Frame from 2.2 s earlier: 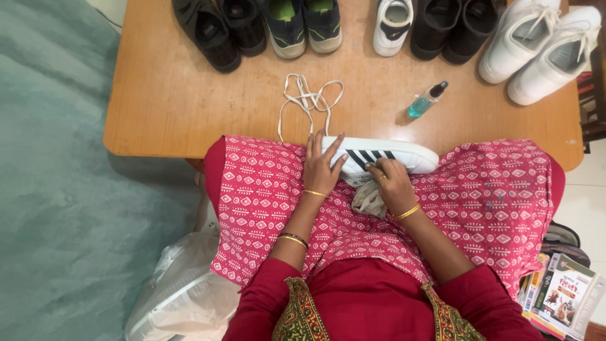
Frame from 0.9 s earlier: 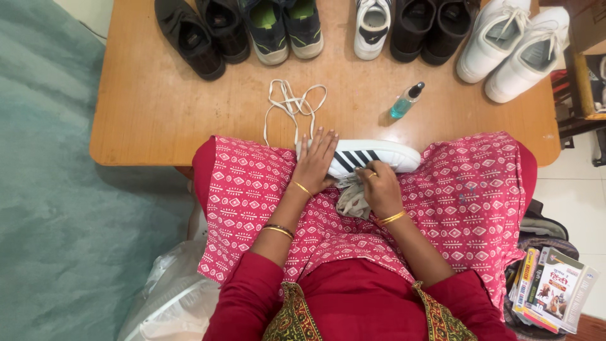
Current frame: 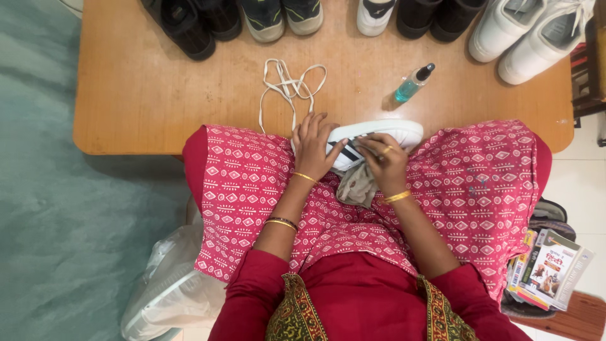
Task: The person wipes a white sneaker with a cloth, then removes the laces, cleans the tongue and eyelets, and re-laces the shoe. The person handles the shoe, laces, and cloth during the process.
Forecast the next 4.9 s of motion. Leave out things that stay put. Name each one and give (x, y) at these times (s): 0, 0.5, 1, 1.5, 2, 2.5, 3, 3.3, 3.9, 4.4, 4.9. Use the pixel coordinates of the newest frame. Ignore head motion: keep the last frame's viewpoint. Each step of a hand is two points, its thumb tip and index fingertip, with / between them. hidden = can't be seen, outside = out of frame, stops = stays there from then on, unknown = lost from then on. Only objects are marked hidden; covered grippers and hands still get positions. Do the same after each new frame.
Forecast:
grey-beige cloth: (357, 185) (353, 188) (356, 184) (358, 182) (357, 181) (359, 181) (361, 178) (356, 179) (361, 177) (369, 171) (362, 175)
left hand: (346, 141)/(336, 126) (346, 139)/(337, 125) (349, 138)/(352, 121) (352, 141)/(350, 122) (351, 142)/(350, 122) (365, 134)/(367, 114) stops
right hand: (360, 149)/(361, 140) (361, 152)/(359, 146) (367, 145)/(370, 139) (374, 148)/(377, 144) (370, 147)/(374, 143) (377, 133)/(380, 126) (387, 137)/(393, 134) (372, 141)/(377, 131) (382, 137)/(387, 131) (409, 133)/(414, 131) (390, 134)/(393, 125)

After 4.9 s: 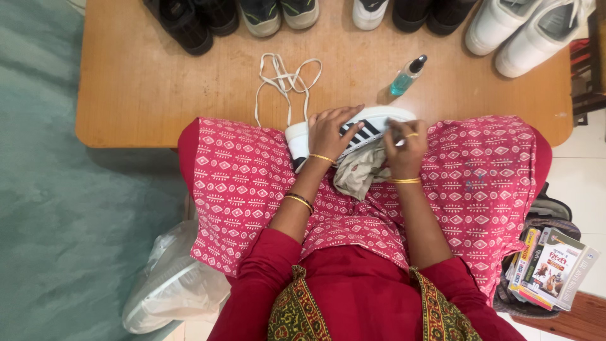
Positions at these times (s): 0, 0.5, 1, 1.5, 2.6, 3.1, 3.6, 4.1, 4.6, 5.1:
grey-beige cloth: (360, 170) (359, 172) (361, 171) (360, 172) (360, 174) (356, 175) (354, 175) (355, 175) (356, 173) (390, 151)
left hand: (362, 124)/(361, 106) (361, 124)/(361, 106) (362, 124)/(362, 106) (362, 124)/(362, 106) (364, 123)/(365, 106) (363, 125)/(365, 106) (362, 125)/(365, 107) (364, 124)/(365, 107) (329, 132)/(297, 107) (335, 138)/(295, 114)
right hand: (388, 130)/(391, 120) (386, 130)/(388, 121) (392, 128)/(394, 119) (383, 137)/(385, 128) (381, 129)/(385, 122) (373, 132)/(378, 125) (369, 135)/(372, 127) (370, 132)/(373, 127) (369, 131)/(377, 120) (443, 95)/(447, 88)

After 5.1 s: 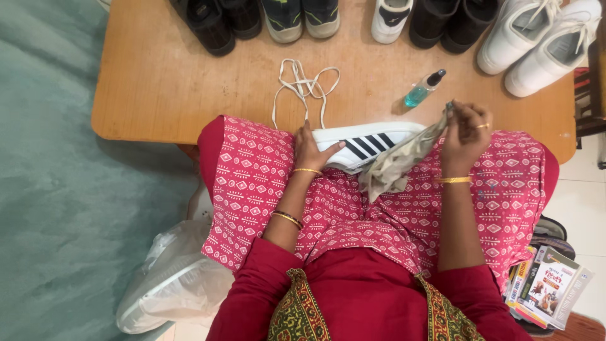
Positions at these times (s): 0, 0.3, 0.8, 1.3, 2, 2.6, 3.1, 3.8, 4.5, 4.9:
white sneaker with black stripes: (362, 147) (365, 148) (372, 142) (365, 147) (369, 141) (371, 142) (369, 146) (366, 144) (362, 137) (339, 129)
grey-beige cloth: (398, 161) (381, 178) (375, 163) (387, 174) (377, 163) (374, 171) (384, 175) (378, 178) (379, 177) (371, 184)
left hand: (343, 146)/(305, 121) (346, 146)/(309, 121) (338, 146)/(312, 121) (346, 147)/(316, 121) (338, 145)/(302, 119) (350, 151)/(346, 119) (361, 162)/(347, 118) (352, 173)/(342, 117) (335, 132)/(343, 118) (343, 114)/(357, 111)
right hand: (452, 110)/(457, 104) (388, 127)/(383, 124) (328, 142)/(323, 138) (418, 129)/(413, 124) (334, 143)/(330, 138) (347, 142)/(345, 140) (428, 135)/(428, 129) (406, 132)/(401, 126) (422, 134)/(420, 133) (401, 140)/(404, 137)

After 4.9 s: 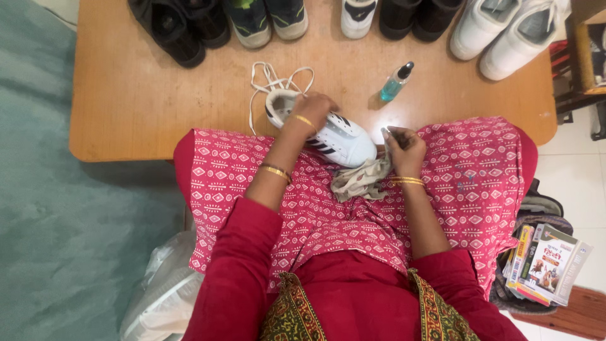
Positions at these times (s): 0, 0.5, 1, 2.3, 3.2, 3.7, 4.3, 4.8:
grey-beige cloth: (361, 179) (360, 186) (361, 190) (349, 187) (360, 187) (361, 187) (358, 186) (355, 185)
left hand: (326, 112)/(340, 108) (339, 164)/(350, 132) (347, 164)/(347, 150) (351, 160)/(346, 144) (351, 162)/(350, 151) stops
right hand: (387, 133)/(389, 129) (370, 143)/(366, 139) (363, 156)/(360, 154) (357, 173)/(358, 163) (376, 145)/(376, 142) (376, 141)/(379, 139) (375, 141)/(378, 141) (363, 163)/(367, 153)

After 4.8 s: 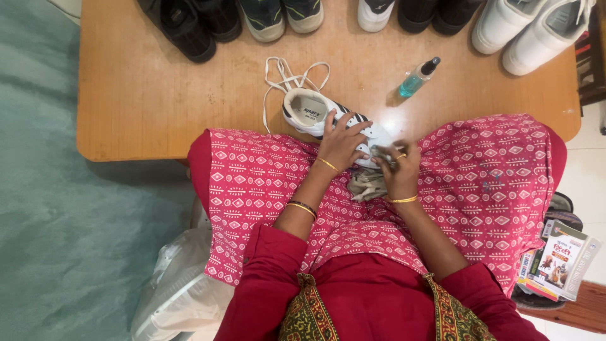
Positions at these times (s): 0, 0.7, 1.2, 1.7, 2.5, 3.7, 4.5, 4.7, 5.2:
left hand: (365, 158)/(362, 145) (367, 157)/(363, 145) (367, 156)/(364, 143) (368, 156)/(364, 143) (365, 156)/(363, 145) (363, 156)/(362, 143) (344, 135)/(349, 131) (331, 138)/(335, 131) (330, 146)/(330, 145)
right hand: (376, 160)/(379, 150) (377, 165)/(380, 163) (379, 154)/(384, 155) (390, 131)/(396, 134) (390, 157)/(395, 159) (371, 162)/(372, 148) (369, 163)/(369, 149) (381, 155)/(373, 149) (352, 138)/(346, 139)

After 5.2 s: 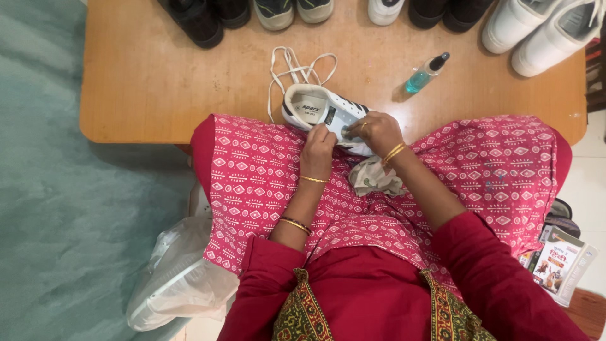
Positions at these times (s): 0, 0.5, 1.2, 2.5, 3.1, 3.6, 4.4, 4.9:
white sneaker with black stripes: (336, 119) (337, 116) (339, 118) (340, 118) (342, 119) (340, 120) (341, 118) (353, 110)
grey-beige cloth: (374, 176) (372, 172) (371, 175) (372, 177) (372, 176) (364, 179) (369, 176) (385, 164)
left hand: (333, 140)/(333, 139) (332, 142)/(332, 141) (331, 143)/(332, 143) (351, 140)/(340, 133) (356, 139)/(353, 122) (364, 161)/(374, 126) (348, 115)/(359, 108) (350, 85)/(352, 85)
right hand: (355, 133)/(349, 134) (334, 120)/(329, 118) (331, 127)/(329, 126) (364, 136)/(365, 136) (395, 152)/(391, 144) (365, 164)/(383, 121) (384, 147)/(390, 148) (444, 122)/(449, 125)

